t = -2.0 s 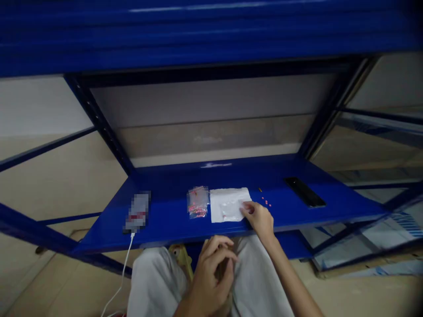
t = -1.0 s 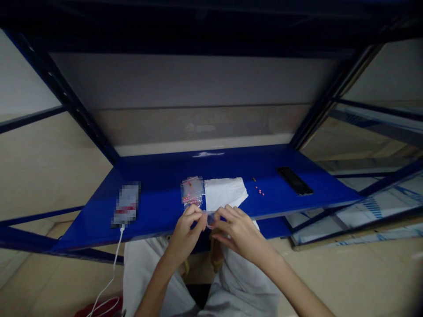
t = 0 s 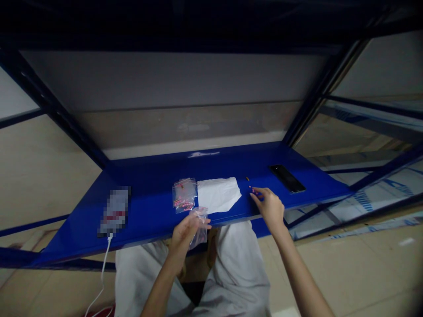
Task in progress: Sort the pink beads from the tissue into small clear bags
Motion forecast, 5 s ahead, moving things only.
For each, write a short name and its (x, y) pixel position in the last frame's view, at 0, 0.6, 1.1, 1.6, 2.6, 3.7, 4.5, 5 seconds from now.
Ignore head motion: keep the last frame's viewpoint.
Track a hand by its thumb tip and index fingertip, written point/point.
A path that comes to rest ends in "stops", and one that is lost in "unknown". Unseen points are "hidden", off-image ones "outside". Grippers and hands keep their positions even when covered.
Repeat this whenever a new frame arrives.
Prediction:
small clear zip bag: (199, 228) (201, 222) (200, 227) (201, 239) (205, 223) (204, 238) (206, 240) (198, 228)
pink bead: (255, 194) (219, 198) (202, 219) hidden hidden hidden hidden hidden
pink bead: (253, 192) (253, 192) (253, 192) (253, 192) (244, 189) (205, 222) hidden hidden
left hand: (200, 219)/(203, 210) (208, 220)/(208, 211) (202, 217)/(210, 213) (204, 214)/(211, 217) (206, 212)/(203, 205) (204, 227)/(202, 226) (209, 224)/(209, 224) (197, 211)/(193, 215)
right hand: (251, 191)/(251, 189) (221, 198)/(220, 184) (203, 219)/(195, 203) (202, 218)/(188, 203) (244, 189)/(245, 189) (208, 226)/(204, 224) (211, 221)/(203, 221) (258, 185)/(260, 184)

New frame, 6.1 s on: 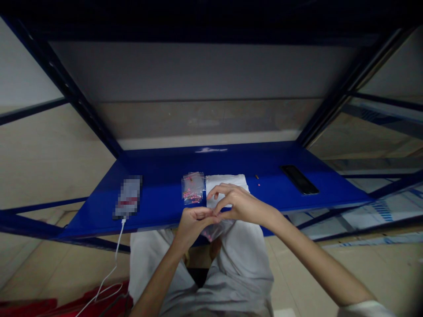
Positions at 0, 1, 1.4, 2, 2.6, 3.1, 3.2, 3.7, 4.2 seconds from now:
small clear zip bag: (215, 228) (215, 222) (214, 228) (213, 221) (206, 213) (213, 212) (213, 214) (207, 219) (205, 221)
pink bead: (259, 185) (229, 196) (213, 212) hidden hidden hidden hidden hidden hidden
small brown tube bead: (256, 177) (256, 177) (256, 177) (256, 177) (254, 177) (224, 190) (215, 201) hidden hidden
left hand: (220, 218)/(218, 218) (214, 210)/(215, 214) (215, 214)/(216, 217) (213, 214)/(212, 216) (202, 203)/(203, 204) (210, 204)/(211, 205) (210, 205)/(211, 205) (207, 210)/(208, 211) (205, 209)/(207, 209)
right hand: (215, 221)/(214, 220) (231, 196)/(228, 181) (217, 214)/(207, 196) (217, 218)/(209, 199) (252, 176)/(252, 173) (225, 193)/(223, 181) (216, 203)/(213, 192) (208, 209)/(200, 201) (209, 205)/(198, 194)

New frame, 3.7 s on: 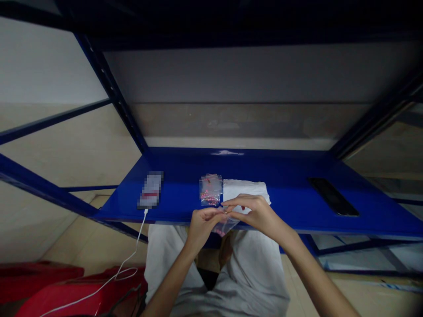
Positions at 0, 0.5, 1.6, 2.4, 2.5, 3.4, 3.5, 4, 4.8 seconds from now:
small clear zip bag: (226, 224) (224, 226) (221, 227) (215, 231) (216, 231) (218, 223) (217, 225) (216, 226) (215, 229)
left hand: (226, 214)/(227, 215) (224, 213)/(225, 214) (216, 216)/(219, 221) (211, 221)/(214, 225) (211, 221)/(216, 224) (209, 212)/(215, 213) (208, 213)/(215, 214) (210, 214)/(215, 216) (208, 215)/(210, 217)
right hand: (228, 213)/(220, 204) (229, 210)/(218, 197) (224, 215)/(222, 218) (219, 219)/(221, 228) (219, 217)/(223, 228) (225, 212)/(222, 212) (220, 214)/(219, 219) (219, 213)/(217, 215) (220, 215)/(217, 216)

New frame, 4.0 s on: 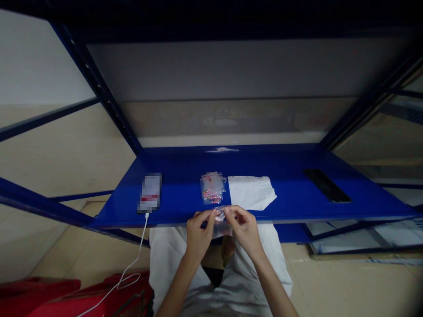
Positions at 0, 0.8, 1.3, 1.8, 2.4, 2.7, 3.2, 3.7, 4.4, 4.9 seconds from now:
small clear zip bag: (222, 224) (222, 227) (225, 237) (222, 236) (223, 235) (219, 225) (211, 215) (216, 189) (212, 190) (211, 190)
left hand: (215, 212)/(220, 214) (214, 214)/(216, 215) (221, 220)/(222, 228) (216, 217)/(217, 221) (215, 214)/(219, 216) (210, 204)/(215, 209) (205, 196)/(204, 205) (210, 185)/(213, 178) (187, 193)/(191, 189) (197, 188)/(194, 181)
right hand: (224, 211)/(222, 213) (227, 213)/(223, 214) (224, 217)/(226, 222) (227, 215)/(225, 219) (221, 214)/(221, 217) (218, 207)/(218, 210) (214, 207)/(212, 199) (215, 178)/(218, 173) (265, 186)/(264, 183) (227, 189)/(226, 183)

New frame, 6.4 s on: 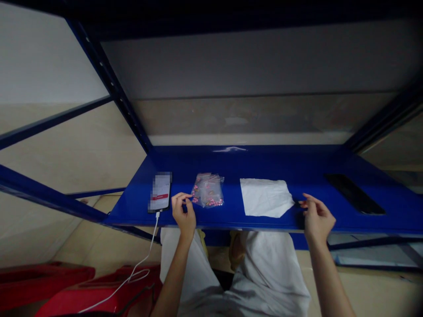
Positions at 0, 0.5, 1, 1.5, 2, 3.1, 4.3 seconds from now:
small clear zip bag: hidden hidden (202, 191) (201, 196) (218, 230) (221, 248) (224, 257)
left hand: (186, 198)/(192, 198) (195, 196)/(194, 190) (202, 192)/(201, 187) (189, 198)/(197, 197) (201, 223)/(208, 231) (222, 250)/(222, 264) (224, 255)/(225, 263)
right hand: (308, 197)/(305, 193) (307, 198)/(303, 193) (222, 202)/(224, 191) (233, 205)/(232, 194) (231, 225)/(227, 226) (216, 268)/(223, 268) (222, 260)/(221, 259)

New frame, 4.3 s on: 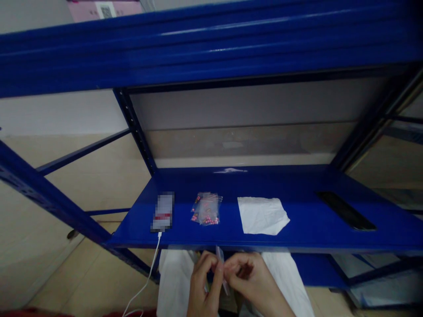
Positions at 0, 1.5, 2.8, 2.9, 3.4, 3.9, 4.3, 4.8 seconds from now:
small clear zip bag: (221, 269) (215, 257) (233, 275) (239, 278) (261, 225) (269, 212) (270, 211) (272, 208)
left hand: (221, 262)/(223, 275) (217, 264)/(222, 274) (223, 279)/(226, 291) (231, 273)/(233, 288) (245, 222)/(250, 225) (262, 212)/(260, 201) (263, 217)/(261, 203) (263, 218)/(261, 203)
right hand: (220, 273)/(220, 273) (219, 267)/(215, 271) (238, 281)/(234, 250) (250, 265)/(235, 245) (275, 229)/(272, 222) (280, 214)/(278, 214) (283, 211)/(283, 212) (283, 204)/(283, 205)

